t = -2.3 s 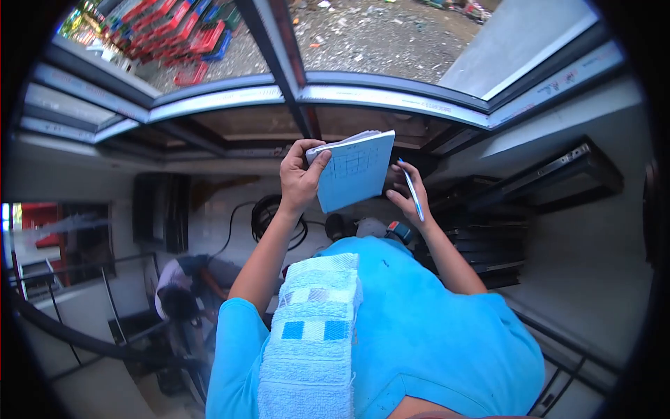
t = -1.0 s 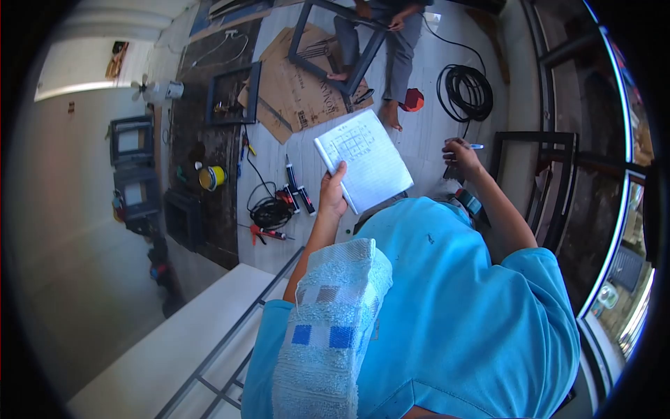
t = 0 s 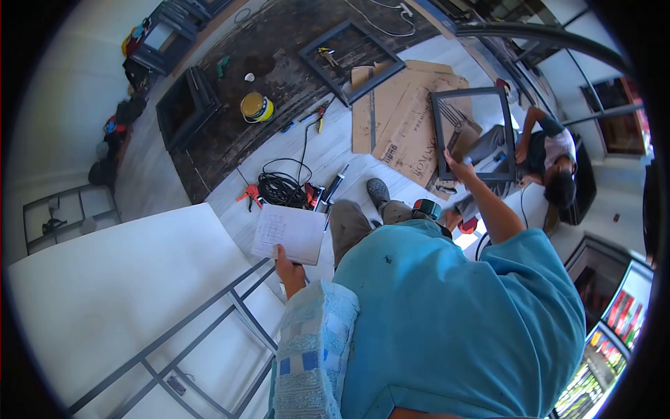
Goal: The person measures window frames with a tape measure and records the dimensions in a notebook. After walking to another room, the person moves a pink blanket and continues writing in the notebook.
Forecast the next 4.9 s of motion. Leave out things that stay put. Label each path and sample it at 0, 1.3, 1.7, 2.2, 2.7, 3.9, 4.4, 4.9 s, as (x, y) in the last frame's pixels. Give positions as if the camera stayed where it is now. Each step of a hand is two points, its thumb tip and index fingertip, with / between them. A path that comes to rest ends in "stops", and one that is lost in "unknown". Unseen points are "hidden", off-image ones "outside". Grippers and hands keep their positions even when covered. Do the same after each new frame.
white lined notebook: (290, 234) (195, 87) (183, 70) (168, 46) (156, 62) (103, 132) (102, 164) (95, 185)
left hand: (277, 246)/(281, 241) (188, 91)/(193, 99) (178, 72)/(178, 78) (164, 48)/(165, 53) (154, 64)/(155, 67) (101, 133)/(102, 135) (100, 164)/(103, 166) unknown
right hand: (448, 159)/(450, 165) outside outside outside outside (92, 88)/(94, 88) (38, 146)/(32, 150) unknown

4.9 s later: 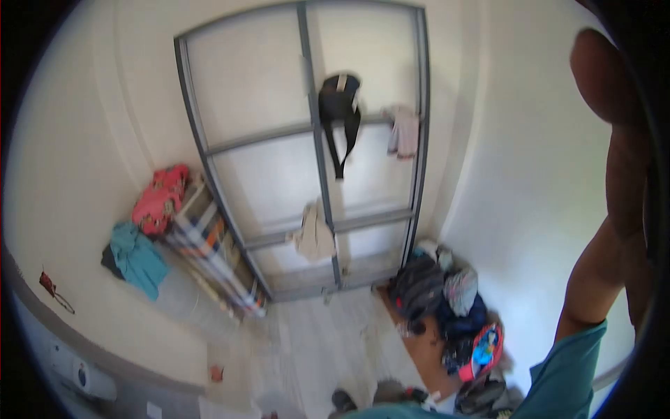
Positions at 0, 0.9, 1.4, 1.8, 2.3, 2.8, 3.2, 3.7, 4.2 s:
white lined notebook: outside (284, 328) (260, 230) (207, 205) (160, 179) (162, 186) (165, 183) (156, 190) (152, 194)
blue and clear ballpoint pen: hidden (376, 133) (356, 240) (321, 225) (196, 181) (190, 182) (206, 166) (170, 167) (162, 180)

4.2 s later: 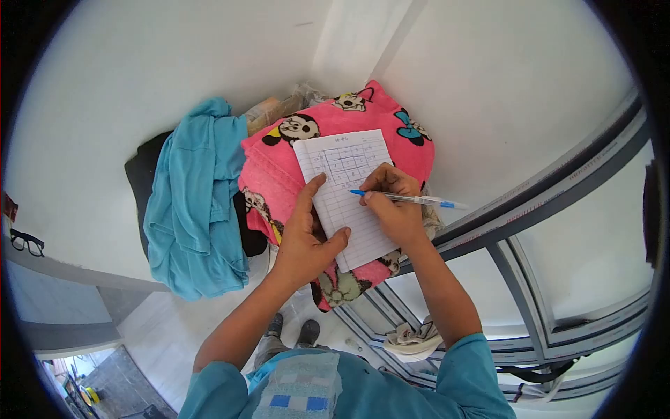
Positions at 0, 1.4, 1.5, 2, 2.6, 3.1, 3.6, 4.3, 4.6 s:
white lined notebook: (349, 196) (365, 193) (367, 202) (351, 276) (420, 411) (430, 401) (434, 407) outside outside
blue and clear ballpoint pen: (408, 199) hidden outside (371, 407) outside outside outside outside outside
left hand: (347, 231)/(324, 176) (343, 227)/(323, 176) (341, 226)/(322, 177) (313, 327)/(288, 306) outside/(420, 412) (412, 413)/(427, 403) outside/(434, 411) outside outside

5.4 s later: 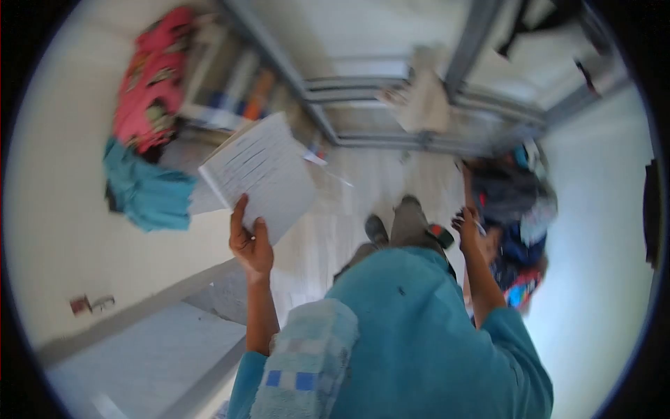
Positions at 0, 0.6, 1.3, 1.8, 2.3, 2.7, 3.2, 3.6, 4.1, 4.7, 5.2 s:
white lined notebook: (260, 178) (129, 95) (134, 108) stops
blue and clear ballpoint pen: (474, 222) (183, 40) (138, 85) (142, 87) (140, 89) (140, 91) (137, 85) (141, 86) (142, 82) stops
left hand: (257, 221)/(243, 196) (134, 114)/(119, 109) (147, 121)/(131, 119) stops
right hand: (464, 208)/(462, 209) (167, 60)/(165, 53) (138, 107)/(138, 104) (143, 105)/(143, 103) (144, 106)/(142, 104) (144, 107)/(141, 105) (141, 99)/(138, 97) (145, 100)/(141, 99) (146, 99)/(144, 97) stops

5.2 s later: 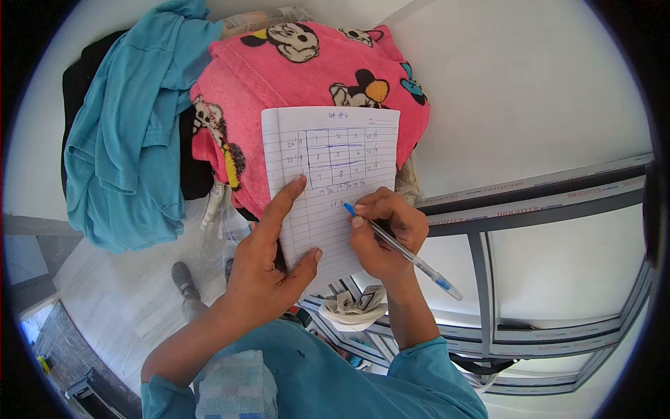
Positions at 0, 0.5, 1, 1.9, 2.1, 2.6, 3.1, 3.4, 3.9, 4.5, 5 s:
white lined notebook: (333, 191) (334, 190) (335, 190) (379, 314) (381, 374) (391, 407) (328, 376) (302, 355) (290, 345) (292, 357) (302, 350)
blue and clear ballpoint pen: (403, 250) (405, 249) (408, 250) (357, 386) (356, 394) hidden hidden hidden (311, 385) (320, 385) (328, 385)
left hand: (311, 252)/(300, 180) (311, 252)/(300, 180) (312, 253)/(300, 180) (321, 355)/(346, 316) (337, 393)/(365, 363) outside/(401, 405) (312, 346)/(325, 326) (281, 311)/(294, 291) (277, 308)/(293, 288) (342, 270)/(342, 239) (334, 274)/(338, 243)
right hand: (357, 220)/(364, 216) (358, 218)/(365, 218) (360, 217)/(366, 215) (369, 368)/(364, 357) (369, 378)/(363, 366) (385, 411)/(385, 392) (341, 384)/(340, 378) (314, 366)/(314, 364) (297, 358)/(299, 354) (300, 370)/(301, 365) (311, 364)/(311, 359)

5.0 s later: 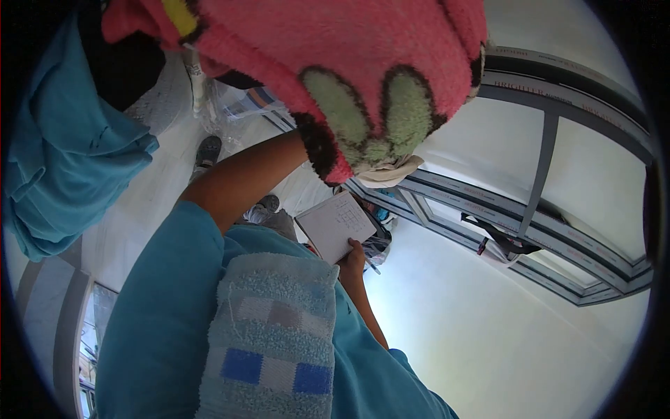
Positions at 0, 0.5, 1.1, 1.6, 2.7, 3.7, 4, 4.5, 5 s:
white lined notebook: (336, 225) (349, 218) (565, 178) outside outside outside outside outside outside
blue and clear ballpoint pen: (370, 263) (386, 253) (564, 255) (585, 146) (571, 157) (573, 156) (558, 180) (567, 170) (564, 145)
left hand: (368, 133)/(368, 93) (372, 148)/(379, 107) (484, 294)/(603, 196) unknown
right hand: (349, 241)/(347, 233) (367, 231)/(368, 220) (563, 227)/(559, 163) (563, 77)/(572, 45) (498, 88)/(511, 81) (502, 102)/(523, 98) (493, 127)/(508, 119) (502, 109)/(516, 93) (501, 59)/(516, 55)

